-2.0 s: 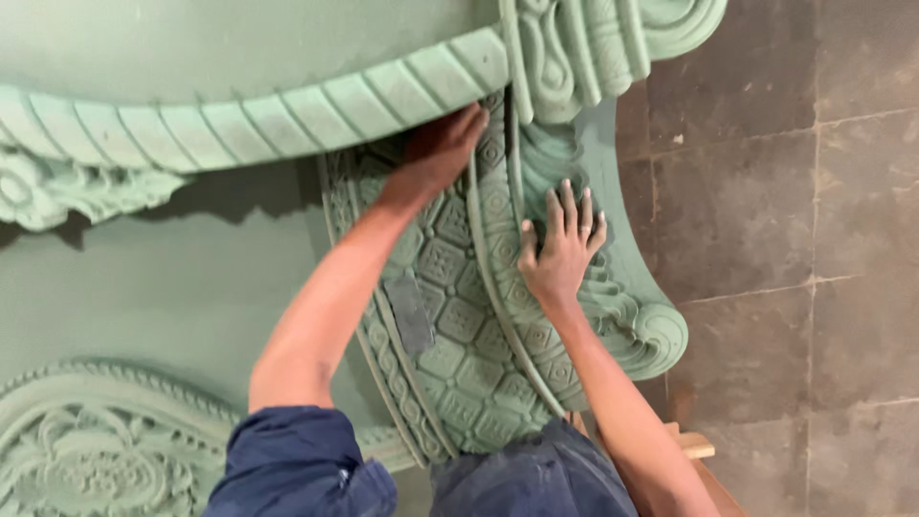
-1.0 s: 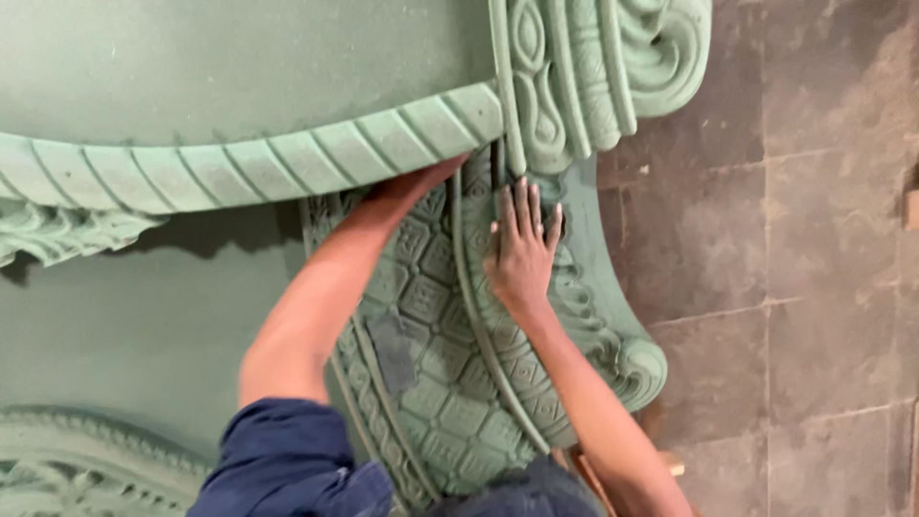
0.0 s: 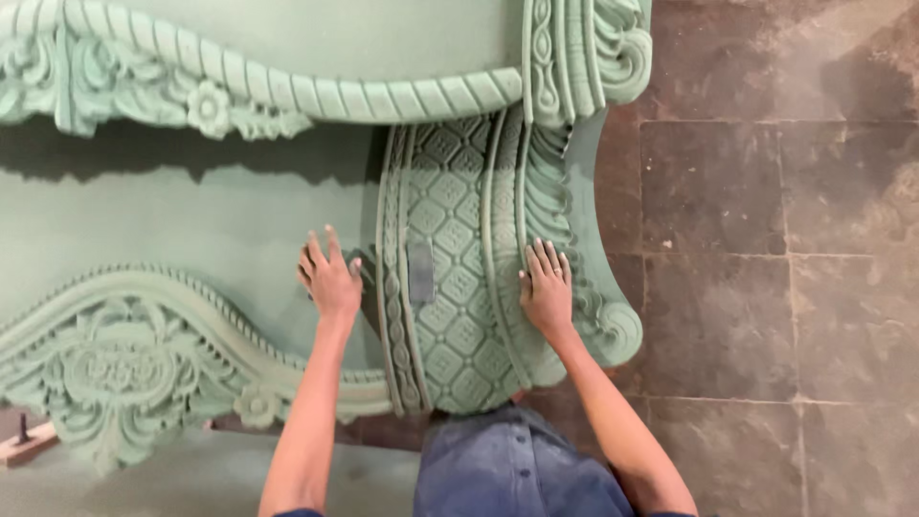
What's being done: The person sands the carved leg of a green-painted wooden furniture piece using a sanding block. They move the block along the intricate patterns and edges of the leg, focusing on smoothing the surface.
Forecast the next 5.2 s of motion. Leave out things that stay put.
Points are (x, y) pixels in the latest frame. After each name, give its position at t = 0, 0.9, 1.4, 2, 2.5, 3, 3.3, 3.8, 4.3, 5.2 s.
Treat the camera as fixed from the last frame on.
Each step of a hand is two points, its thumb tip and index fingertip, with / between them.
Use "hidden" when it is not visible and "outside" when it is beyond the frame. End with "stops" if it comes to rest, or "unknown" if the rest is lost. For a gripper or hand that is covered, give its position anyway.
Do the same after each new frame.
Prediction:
flat dark grey sandpaper piece: (419, 271) (531, 293) (540, 265) (522, 235) (527, 206) (524, 235) (538, 240) (556, 220) (577, 215) hidden
left hand: (355, 259)/(330, 230) (512, 308)/(518, 295) (518, 309)/(514, 293) (490, 248)/(479, 233) (490, 245)/(478, 232) (496, 259)/(491, 239) (531, 257)/(507, 230) (572, 252)/(554, 222) (585, 199)/(554, 168) (590, 118)/(561, 116)
right hand: (524, 271)/(529, 246) (545, 308)/(544, 284) (533, 295)/(537, 265) (502, 257)/(522, 224) (533, 222)/(534, 187) (532, 244)/(538, 206) (551, 230)/(556, 217) (588, 201)/(592, 190) (589, 219)/(603, 195) (593, 211)/(602, 193)

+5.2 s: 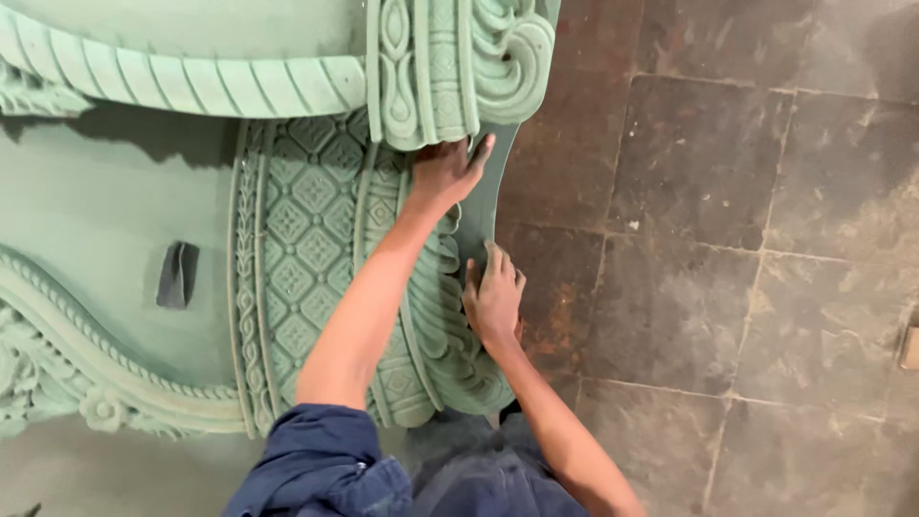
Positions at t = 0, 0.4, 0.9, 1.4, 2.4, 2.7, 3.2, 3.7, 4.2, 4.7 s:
left hand: (485, 150)/(462, 138) (492, 182)/(501, 153) (495, 166)/(478, 154) (478, 182)/(494, 157) (480, 280)/(448, 242) (469, 262)/(436, 228) (460, 270)/(422, 235) (472, 323)/(430, 291) (500, 373)/(460, 339) (506, 387)/(457, 348)
right hand: (473, 260)/(489, 239) (496, 196)/(515, 175) (504, 168)/(528, 149) (508, 168)/(525, 148) (499, 301)/(495, 272) (501, 297)/(497, 269) (494, 297)/(493, 269) (491, 287)/(490, 261) (496, 276)/(494, 249) (503, 274)/(499, 247)

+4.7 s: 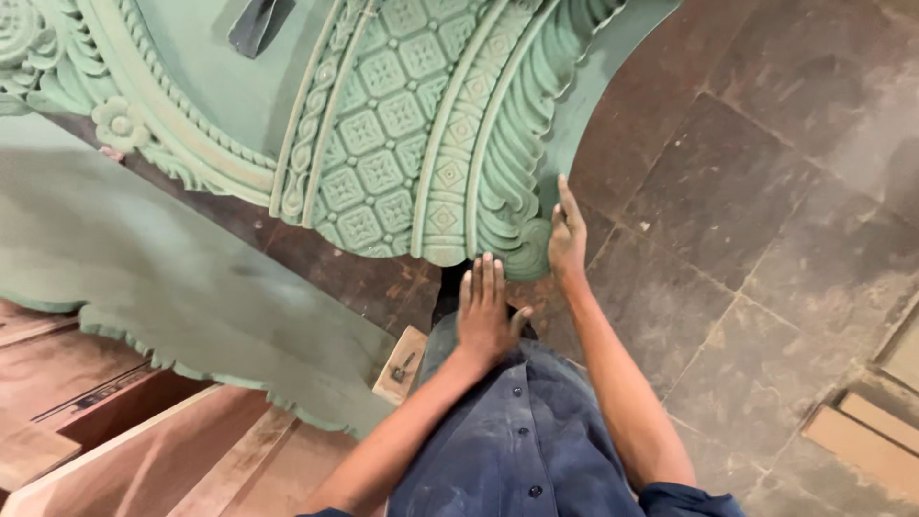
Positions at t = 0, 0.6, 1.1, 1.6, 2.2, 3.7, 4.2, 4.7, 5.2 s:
flat dark grey sandpaper piece: hidden hidden hidden hidden (519, 271) (521, 259) (516, 262) (515, 278) (480, 261)
left hand: (531, 310)/(495, 261) (552, 313)/(528, 256) (562, 275)/(537, 224) (500, 294)/(524, 266) (433, 279)/(436, 267) (406, 267)/(405, 250) (407, 266)/(406, 248) (403, 264)/(401, 246) (380, 266)/(372, 242)
right hand: (555, 204)/(560, 175) (566, 251)/(553, 231) (575, 301)/(566, 284) (541, 301)/(530, 294) (497, 281)/(506, 256) (507, 273)/(493, 247) (506, 281)/(492, 250) (487, 294)/(485, 269) (450, 276)/(448, 244)

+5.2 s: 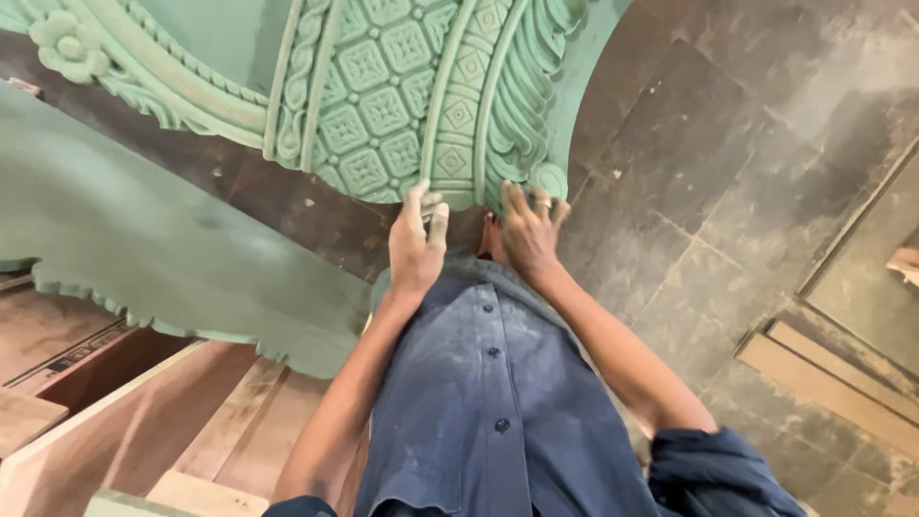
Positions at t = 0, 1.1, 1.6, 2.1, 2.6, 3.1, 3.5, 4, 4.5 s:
flat dark grey sandpaper piece: (531, 203) (478, 161) (509, 158) (495, 171) (501, 167) (507, 173) (499, 200) (515, 197) (467, 186)
left hand: (441, 209)/(427, 184) (349, 172)/(334, 145) (361, 176)/(348, 144) (387, 175)/(372, 139) (388, 171)/(374, 134) (393, 176)/(382, 140) (435, 205)/(455, 170) (430, 200)/(448, 159) (476, 176)/(466, 176)
right hand: (497, 220)/(498, 185) (468, 168)/(475, 133) (467, 178)/(465, 134) (478, 199)/(484, 168) (470, 190)/(481, 154) (486, 192)/(483, 157) (466, 215)/(475, 179) (500, 209)/(495, 171) (470, 194)/(475, 187)

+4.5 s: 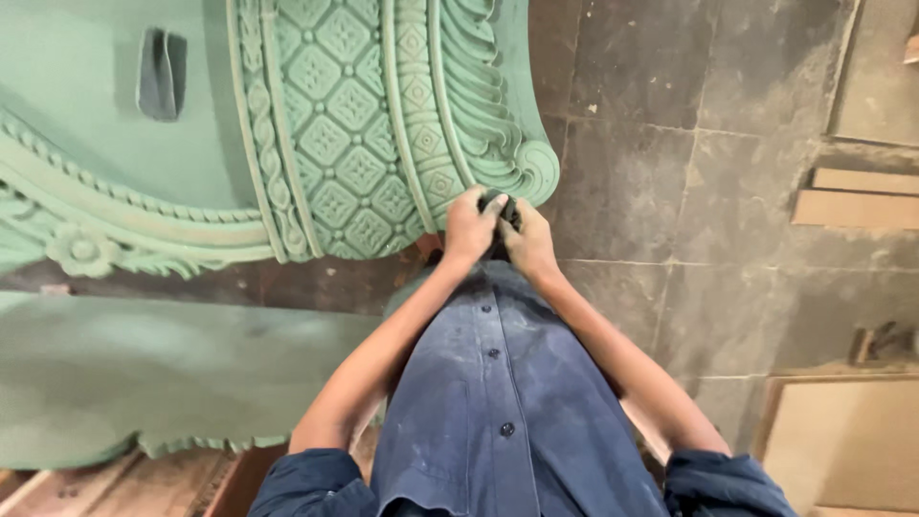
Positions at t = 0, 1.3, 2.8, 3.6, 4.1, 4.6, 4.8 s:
flat dark grey sandpaper piece: (497, 210) hidden (451, 193) (485, 180) (477, 189) (450, 203) (451, 207)
left hand: (504, 198)/(493, 199) (475, 207)/(479, 188) (444, 170)/(455, 175) (404, 184)/(379, 153) stops
right hand: (502, 217)/(505, 209) (509, 162)/(541, 144) (466, 189)/(460, 177) (448, 206)/(461, 168) (446, 207)/(451, 171) (447, 220)/(442, 191) (440, 214)/(438, 196)

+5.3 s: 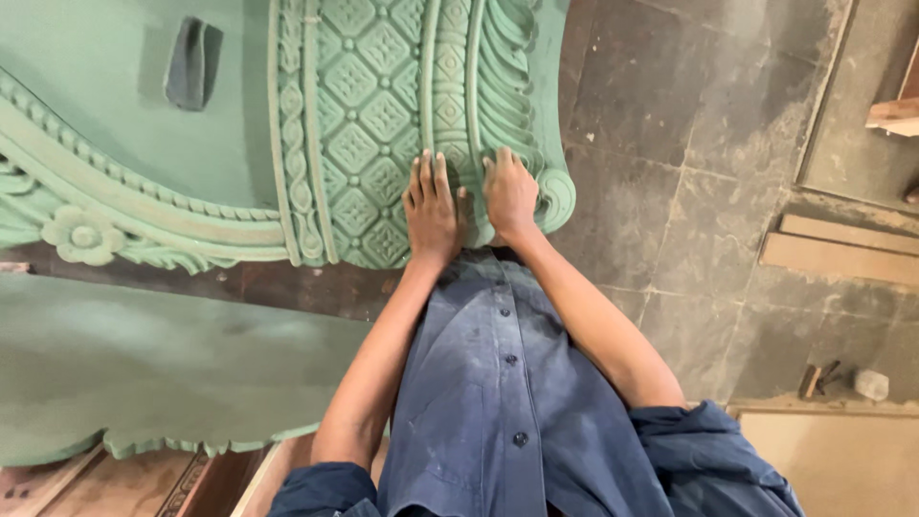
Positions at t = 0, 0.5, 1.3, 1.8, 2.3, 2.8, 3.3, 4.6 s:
flat dark grey sandpaper piece: (498, 161) (572, 178) (563, 183) (561, 166) (556, 167) (514, 128) (575, 169) (572, 163)
left hand: (463, 190)/(437, 157) (461, 190)/(437, 156) (461, 188)/(438, 153) (463, 191)/(439, 155) (493, 186)/(464, 160) (503, 189)/(468, 162) (503, 185)/(467, 158) (503, 181)/(461, 158)
right hand: (488, 166)/(500, 166) (554, 197)/(545, 157) (542, 196)/(539, 159) (553, 169)/(567, 167) (540, 169)/(558, 155) (521, 146)/(529, 138) (546, 164)/(552, 149) (557, 173)/(557, 168)

